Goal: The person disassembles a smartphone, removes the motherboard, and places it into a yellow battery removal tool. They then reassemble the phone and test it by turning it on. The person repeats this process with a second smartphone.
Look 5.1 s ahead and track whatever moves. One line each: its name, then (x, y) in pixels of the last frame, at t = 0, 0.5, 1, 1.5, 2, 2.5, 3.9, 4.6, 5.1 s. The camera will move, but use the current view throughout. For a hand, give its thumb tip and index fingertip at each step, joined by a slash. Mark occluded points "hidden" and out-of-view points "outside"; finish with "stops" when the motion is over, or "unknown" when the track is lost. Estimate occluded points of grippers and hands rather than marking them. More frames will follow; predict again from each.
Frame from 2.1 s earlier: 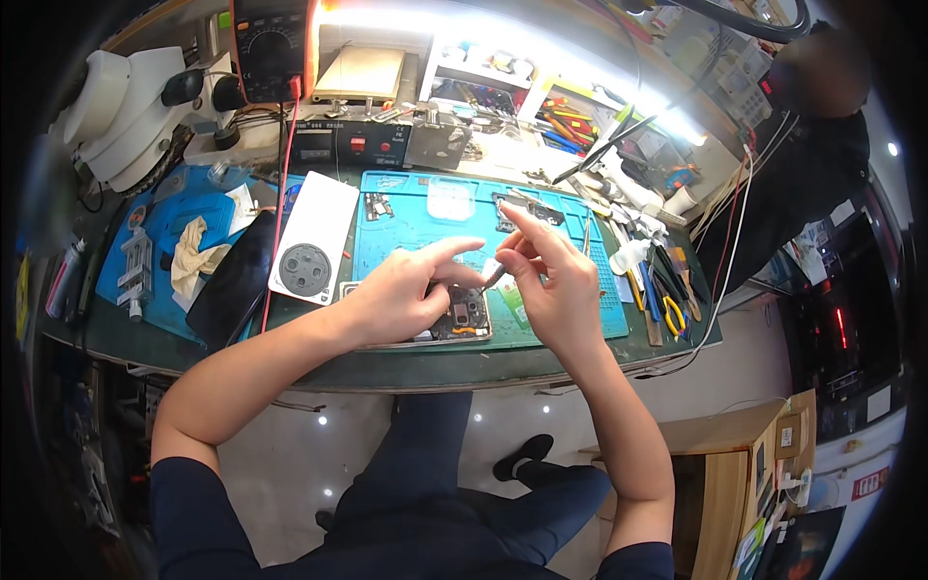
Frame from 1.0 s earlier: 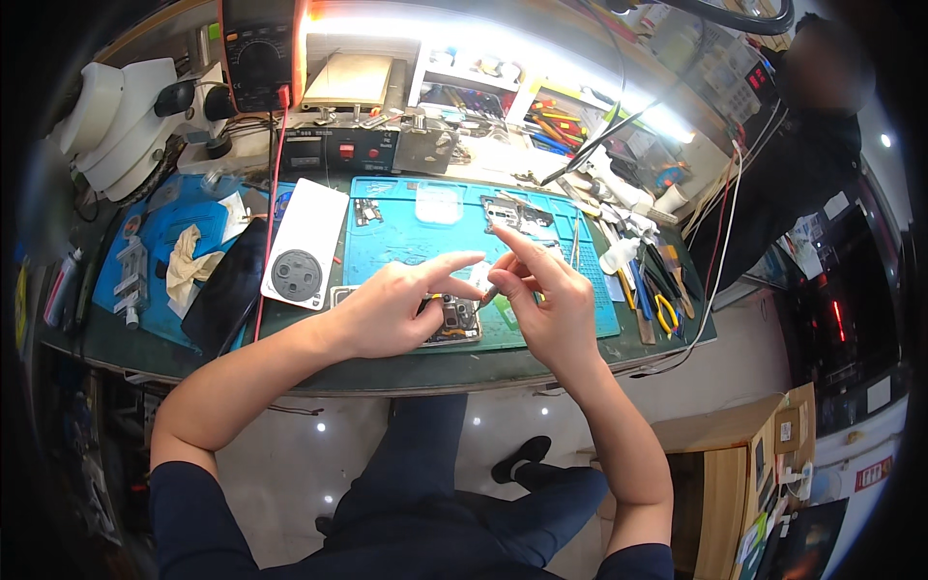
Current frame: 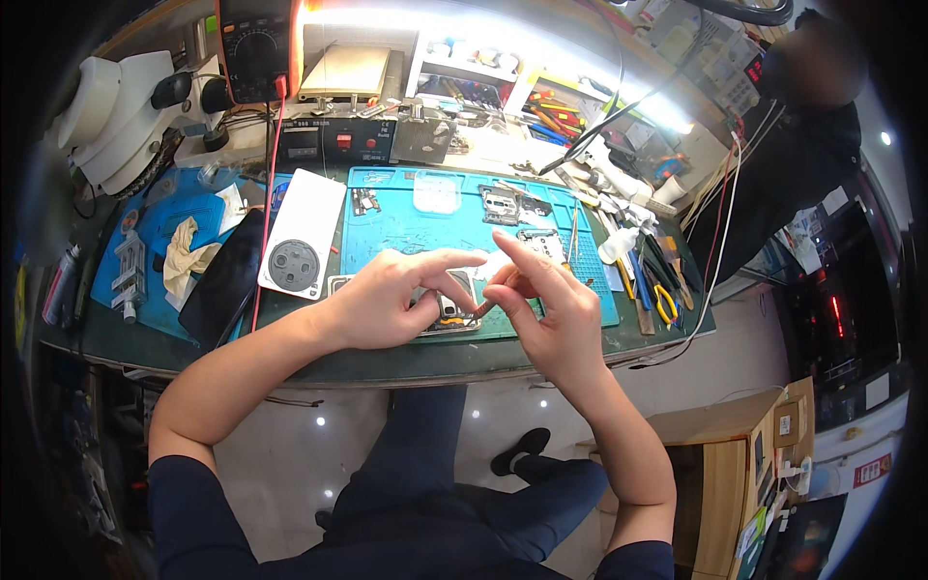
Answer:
precision screwdriver: (490, 304) (487, 304) (504, 302) (502, 298) (498, 303) (498, 303) (524, 283) (523, 266) (478, 251)
smartphone with blue lock screen: (435, 309) (435, 309) (435, 309) (435, 309) (435, 309) (435, 309) (412, 303) stops
left hand: (425, 297)/(483, 253) (421, 300)/(478, 260) (424, 300)/(477, 258) (423, 306)/(487, 263) (430, 310)/(492, 268) (396, 243)/(434, 199) (385, 362)/(415, 260) (384, 363)/(405, 271) (389, 359)/(406, 273)
right hand: (493, 289)/(497, 230) (487, 294)/(484, 241) (475, 302)/(470, 249) (502, 288)/(505, 231) (502, 290)/(503, 239) (492, 296)/(488, 245) (519, 293)/(533, 240) (519, 284)/(532, 230) (467, 271)/(468, 213)

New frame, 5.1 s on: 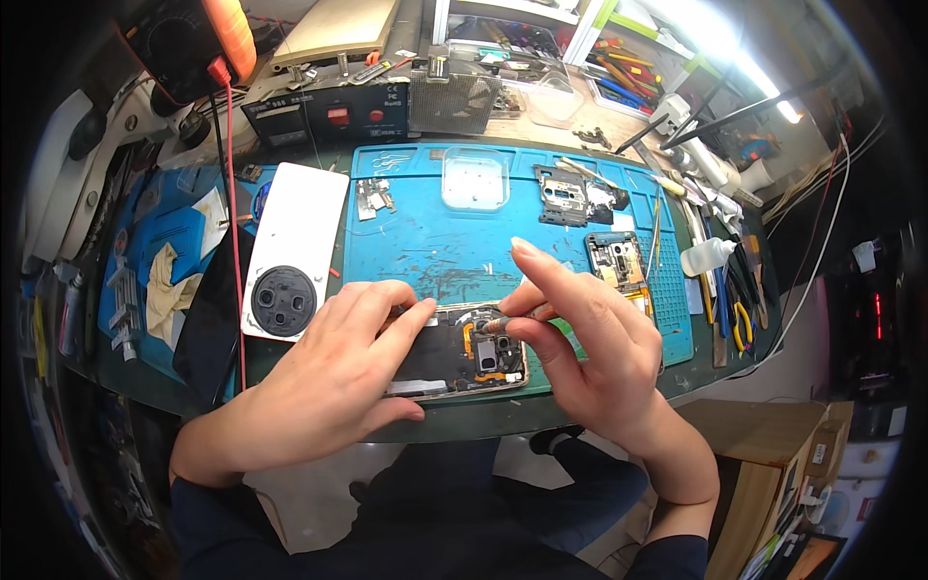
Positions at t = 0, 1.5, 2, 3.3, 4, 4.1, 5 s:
precision screwdriver: (528, 318) (689, 284) (686, 314) stops
smartphone with blue lock screen: (435, 352) (443, 347) (423, 335) (474, 356) (509, 422) (527, 438) (600, 473)
orange back cover with white inside: (294, 251) (294, 251) (294, 251) (294, 251) (294, 251) (294, 251) (313, 225)
left hand: (409, 412)/(429, 307) (422, 394)/(430, 298) (311, 358)/(471, 298) (430, 407)/(458, 269) (510, 517)/(535, 374) (523, 534)/(544, 390) (337, 279)/(254, 213)
right hand: (510, 324)/(514, 247) (680, 293)/(694, 264) (655, 408)/(678, 393) (516, 384)/(537, 336) (467, 517)/(568, 384) (470, 512)/(556, 385) (560, 541)/(570, 450)

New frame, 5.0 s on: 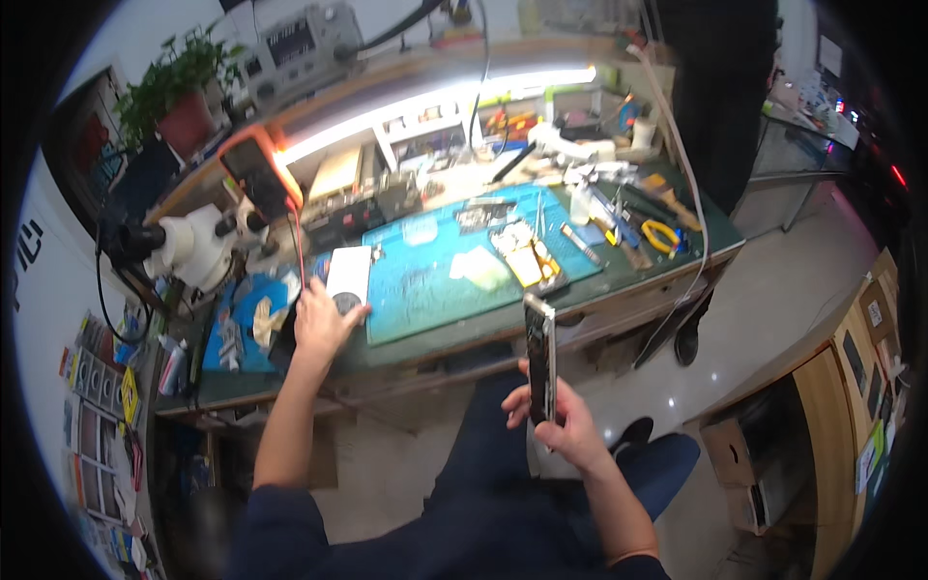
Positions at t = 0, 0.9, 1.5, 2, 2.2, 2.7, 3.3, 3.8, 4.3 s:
smartphone with blue lock screen: (541, 362) (508, 359) (509, 362) (505, 375) (506, 393) (501, 413) (493, 403) (521, 400) (536, 384)
orange back cover with white inside: (347, 281) (443, 365) (472, 369) (501, 373) (514, 375) (503, 407) (502, 400) (540, 399) (553, 383)
left hand: (366, 311)/(314, 282) (407, 336)/(422, 312) (446, 336)/(479, 312) (473, 372)/(488, 334) (487, 403)/(496, 364) (485, 426)/(492, 401) (473, 400)/(473, 386) (504, 355)/(509, 340) (515, 389)/(511, 390)
right hand: (530, 430)/(523, 362) (515, 415)/(558, 332) (515, 411)/(559, 341) (513, 411)/(551, 355) (522, 408)/(557, 375) (530, 408)/(539, 411) (530, 431)/(536, 410) (530, 433)/(541, 359) (523, 418)/(571, 351)

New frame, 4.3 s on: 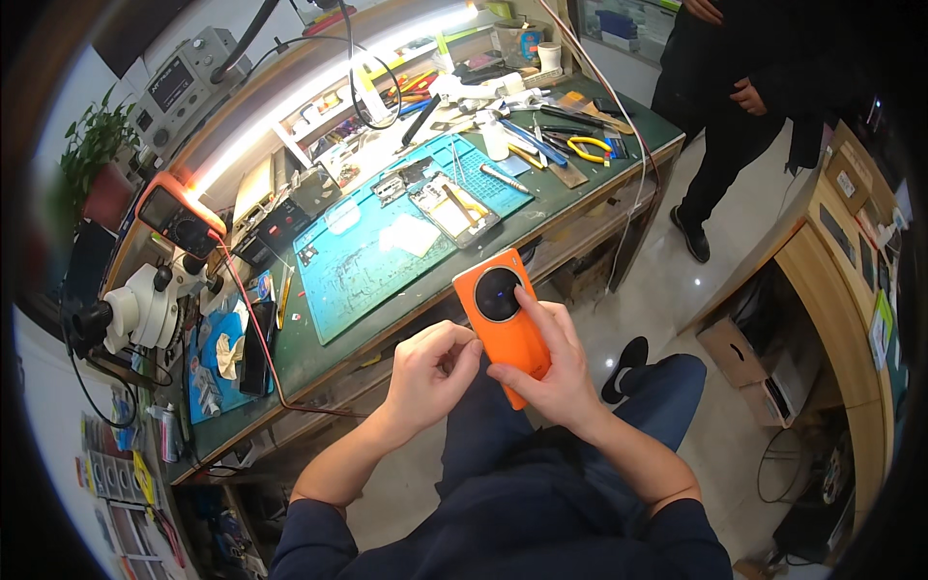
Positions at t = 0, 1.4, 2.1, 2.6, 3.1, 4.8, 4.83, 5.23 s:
smartphone with blue lock screen: (493, 333) (528, 335) (454, 376) (333, 292) stops
orange back cover with white inside: (505, 328) (540, 331) hidden hidden hidden hidden hidden hidden
left hand: (475, 345)/(472, 347) (452, 322)/(462, 346) (434, 416)/(456, 387) (331, 319)/(347, 310) (290, 316)/(302, 310) (209, 442)/(182, 440) (205, 454)/(179, 453) (180, 455)/(157, 452)
right hand: (492, 373)/(521, 289) (524, 368)/(550, 292) (474, 365)/(459, 372) (515, 358)/(504, 368) (654, 358)/(651, 353) (666, 332)/(675, 334) (663, 332)/(673, 334) (621, 355)/(630, 351)

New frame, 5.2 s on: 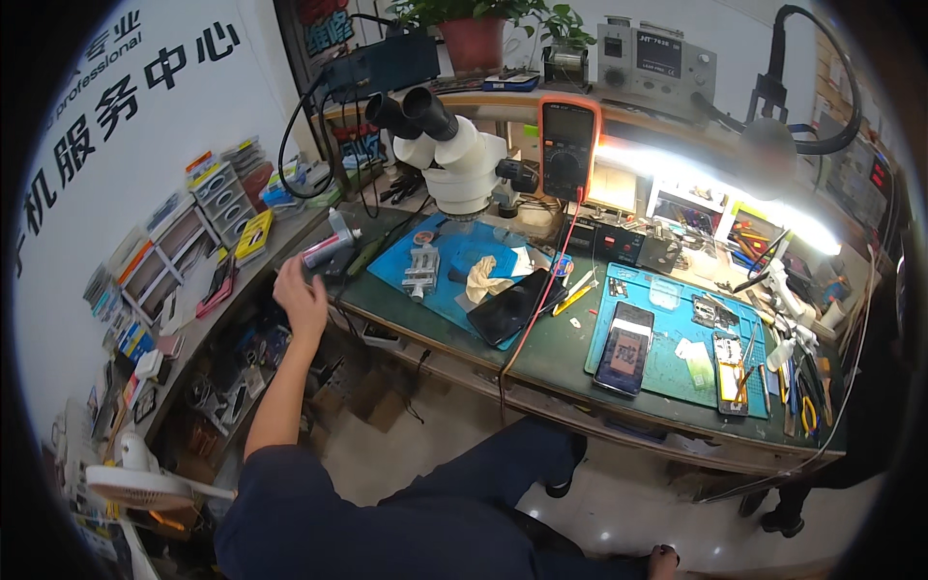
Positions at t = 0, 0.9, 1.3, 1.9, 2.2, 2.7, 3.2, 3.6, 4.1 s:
black phone screen: (515, 307) (515, 307) (515, 307) (530, 293) (556, 287) stops
yellow plastic box: (254, 235) (258, 235) (235, 248) (388, 332) (413, 318) (423, 309) (422, 323) (424, 322) (418, 317)
left hand: (315, 278)/(299, 254) (272, 242)/(252, 242) (233, 266)/(223, 249) (381, 376)/(412, 318) (409, 359)/(438, 304) (423, 353)/(455, 303) (412, 357)/(436, 328) (424, 360)/(446, 325) (419, 366)/(444, 322)
right hand: (658, 546)/(662, 550) (608, 533)/(614, 533) (594, 524)/(598, 522) (512, 327)/(515, 317) (509, 335)/(515, 320) (505, 362)/(508, 335) (498, 363)/(487, 377) (435, 362)/(435, 370) (424, 347)/(417, 367)

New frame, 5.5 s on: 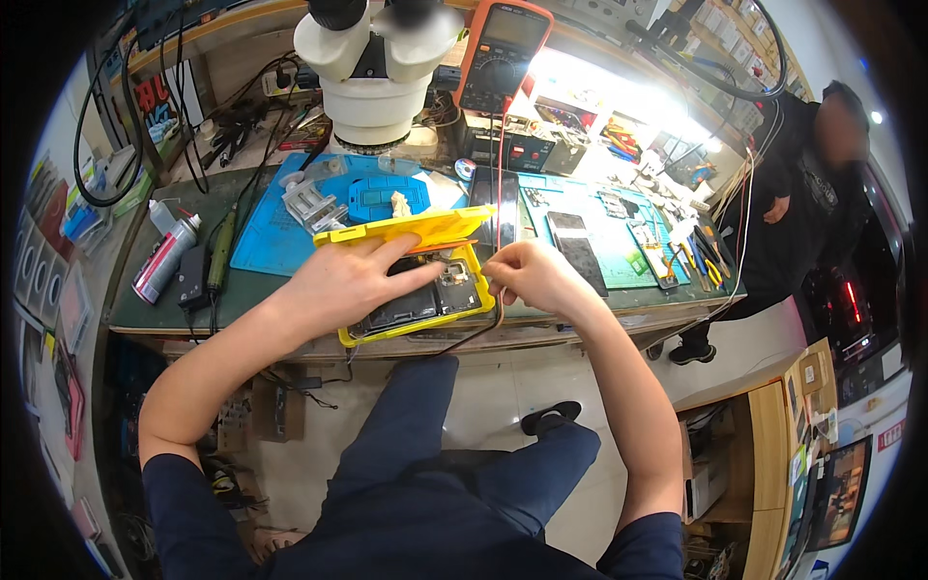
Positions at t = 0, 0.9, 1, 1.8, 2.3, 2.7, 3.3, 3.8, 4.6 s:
yellow plastic box: (413, 275) (406, 247) (404, 247) (402, 244) (410, 267) (399, 279) stops
phone motherboard: (454, 273) (451, 281) (445, 282) (447, 283) (599, 268) (618, 282) (654, 307) (683, 316) (598, 362)
orange back cover: (428, 248) (440, 232) (437, 233) (431, 234) (438, 274) (482, 286) stops
left hand: (384, 284)/(425, 260) (428, 315)/(417, 253) (419, 317)/(408, 256) (421, 321)/(410, 253) (420, 296)/(393, 305) (595, 275)/(590, 260) (659, 329)/(662, 314) (682, 306)/(689, 324) (625, 380)/(602, 340)
right hand: (489, 271)/(489, 286) (461, 276)/(454, 265) (460, 285)/(459, 271) (461, 284)/(472, 256) (618, 260)/(612, 254) (645, 278)/(640, 267) (681, 287)/(665, 288) (708, 300)/(698, 302) (677, 294)/(683, 281)

